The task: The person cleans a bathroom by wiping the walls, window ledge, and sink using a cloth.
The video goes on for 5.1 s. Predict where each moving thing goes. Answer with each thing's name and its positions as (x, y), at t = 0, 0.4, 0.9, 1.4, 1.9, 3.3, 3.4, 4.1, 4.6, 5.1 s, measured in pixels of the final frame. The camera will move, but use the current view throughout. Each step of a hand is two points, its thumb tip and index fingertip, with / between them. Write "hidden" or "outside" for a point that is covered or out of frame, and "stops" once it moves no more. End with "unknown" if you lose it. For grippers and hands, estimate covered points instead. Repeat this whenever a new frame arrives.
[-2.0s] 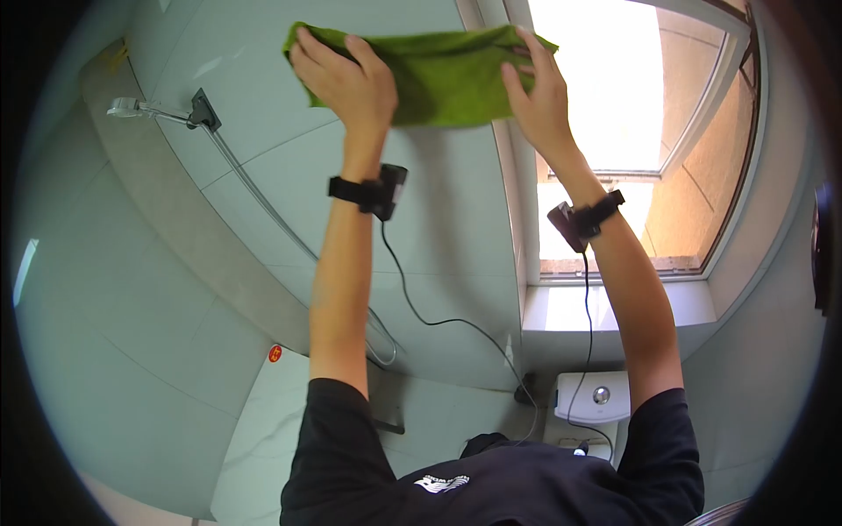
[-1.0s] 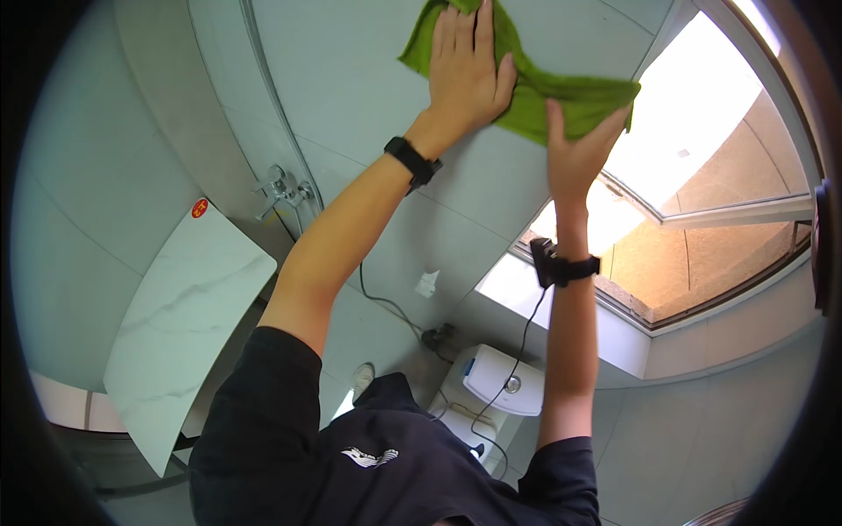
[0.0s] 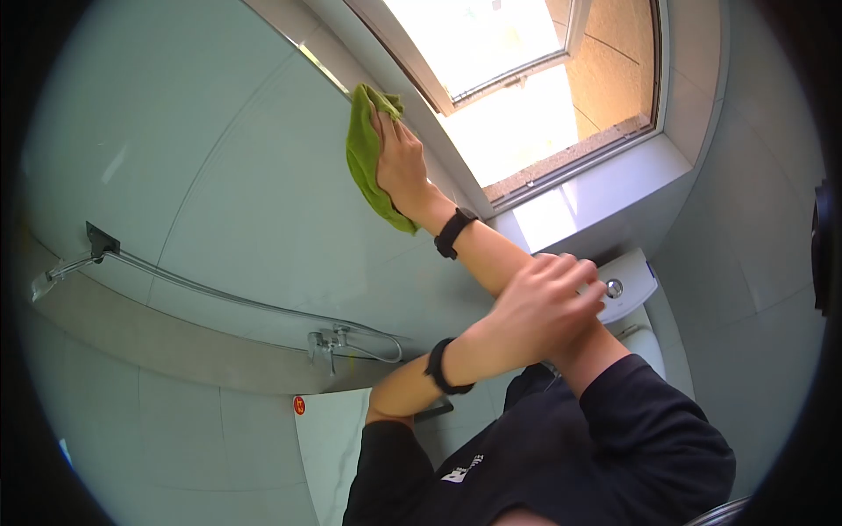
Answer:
green cloth: (366, 158) (368, 160) (367, 170) (367, 164) (370, 167) (367, 163) (371, 170) (335, 222) (339, 230) (254, 172)
left hand: (591, 305)/(594, 292) (629, 322)/(612, 314) (639, 318)/(632, 308) (646, 328)/(642, 311) (621, 326)/(616, 311) (419, 236)/(404, 244) (402, 227)/(385, 231) (316, 283)/(296, 297) (272, 281)/(272, 278) (163, 223)/(171, 212)
right hand: (371, 136)/(372, 105) (371, 138)/(373, 103) (367, 142)/(371, 105) (367, 143)/(369, 111) (373, 144)/(374, 114) (377, 143)/(379, 111) (370, 149)/(378, 112) (347, 107)/(328, 60) (350, 61)/(336, 55) (283, 4)/outside

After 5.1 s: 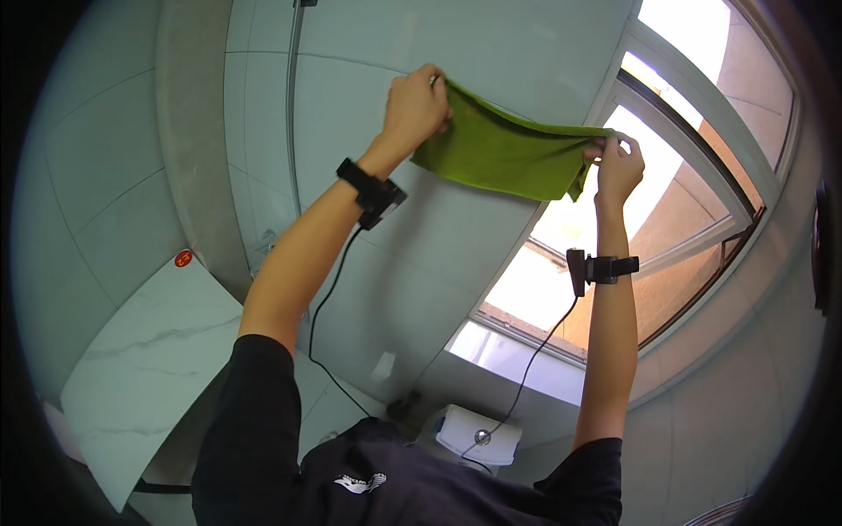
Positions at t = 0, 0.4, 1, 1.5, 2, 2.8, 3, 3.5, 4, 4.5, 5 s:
green cloth: (507, 153) (531, 102) (521, 142) (472, 209) (477, 194) (491, 84) (470, 129) (430, 266) (459, 221) (521, 145) (514, 227)
left hand: (445, 82)/(445, 83) (510, 65)/(495, 35) (508, 119)/(496, 81) (465, 210)/(467, 177) (440, 196)/(448, 163) (465, 48)/(463, 13) (456, 106)/(458, 72) (418, 258)/(433, 245) (440, 210)/(461, 184) (509, 120)/(514, 78) (495, 249)/(485, 203)
right hand: (610, 136)/(610, 132) (569, 95)/(606, 92) (534, 135)/(563, 135) (493, 230)/(527, 220) (519, 213)/(548, 197) (522, 64)/(548, 41) (493, 116)/(516, 89) (429, 295)/(436, 280) (487, 229)/(512, 202) (569, 144)/(582, 132) (529, 216)/(544, 198)

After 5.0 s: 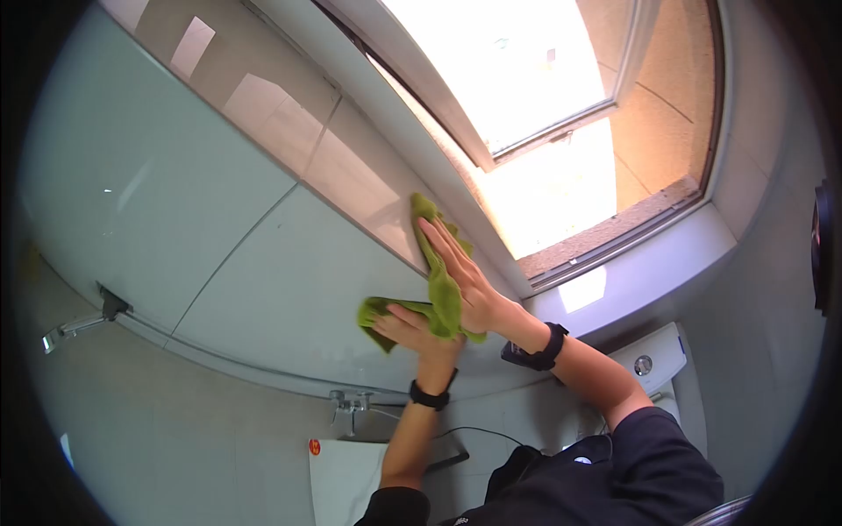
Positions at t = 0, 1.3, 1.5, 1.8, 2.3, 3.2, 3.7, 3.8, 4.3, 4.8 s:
green cloth: (441, 289) (302, 184) (284, 180) (409, 256) (491, 334) (481, 343) (428, 236) (407, 203) (401, 212) (445, 271)
left hand: (461, 299)/(383, 306) (307, 213)/(222, 161) (291, 204)/(203, 165) (425, 288)/(356, 271) (452, 372)/(424, 363) (415, 396)/(408, 391) (407, 319)/(364, 314) (414, 291)/(349, 278) (417, 278)/(344, 273) (449, 309)/(397, 303)
right hand: (432, 279)/(426, 221) (269, 127)/(248, 75) (256, 131)/(234, 77) (386, 233)/(371, 163) (495, 274)/(489, 258) (521, 257)/(512, 256) (431, 137)/(419, 88) (388, 117)/(359, 72) (380, 136)/(352, 97) (448, 204)/(421, 178)

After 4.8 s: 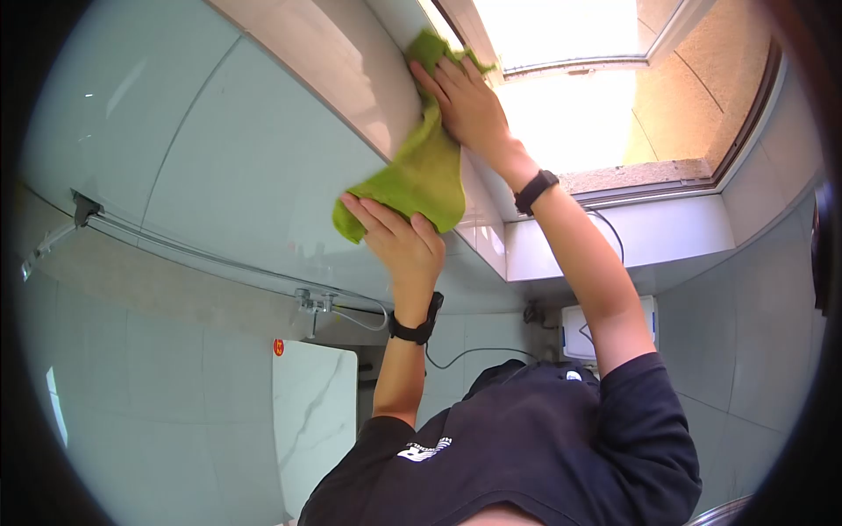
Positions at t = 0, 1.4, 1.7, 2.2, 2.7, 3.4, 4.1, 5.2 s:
green cloth: (421, 168) (359, 464) (374, 489) (378, 499) (419, 501) outside outside outside
left hand: (418, 212)/(359, 195) outside outside outside unknown
right hand: (440, 98)/(412, 63) (366, 458)/(340, 448) (368, 488)/(352, 474) (376, 499)/(358, 487) (430, 502)/(411, 495) outside (454, 523)/(442, 521) (385, 508)/(386, 505)

